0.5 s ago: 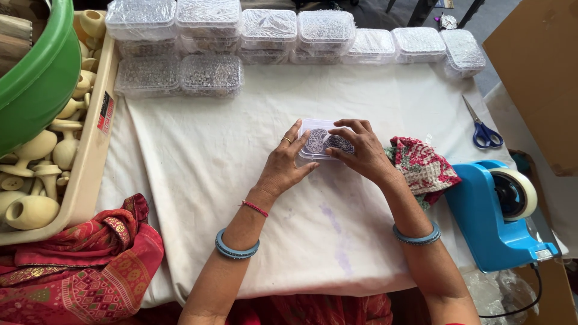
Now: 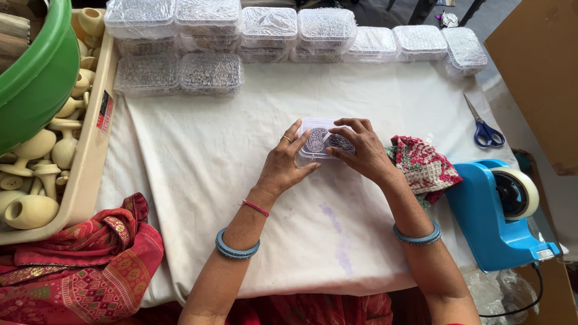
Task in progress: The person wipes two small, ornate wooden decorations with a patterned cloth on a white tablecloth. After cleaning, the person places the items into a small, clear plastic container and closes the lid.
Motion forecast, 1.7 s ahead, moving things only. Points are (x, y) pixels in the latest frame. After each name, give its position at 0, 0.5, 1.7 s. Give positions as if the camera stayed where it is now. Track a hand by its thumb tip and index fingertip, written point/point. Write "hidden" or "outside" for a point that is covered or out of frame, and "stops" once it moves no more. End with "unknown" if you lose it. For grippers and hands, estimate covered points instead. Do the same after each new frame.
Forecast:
left hand: (317, 166)/(310, 131) (313, 161)/(308, 131) (290, 151)/(295, 121)
right hand: (326, 152)/(331, 132) (332, 153)/(333, 134) (355, 141)/(361, 127)

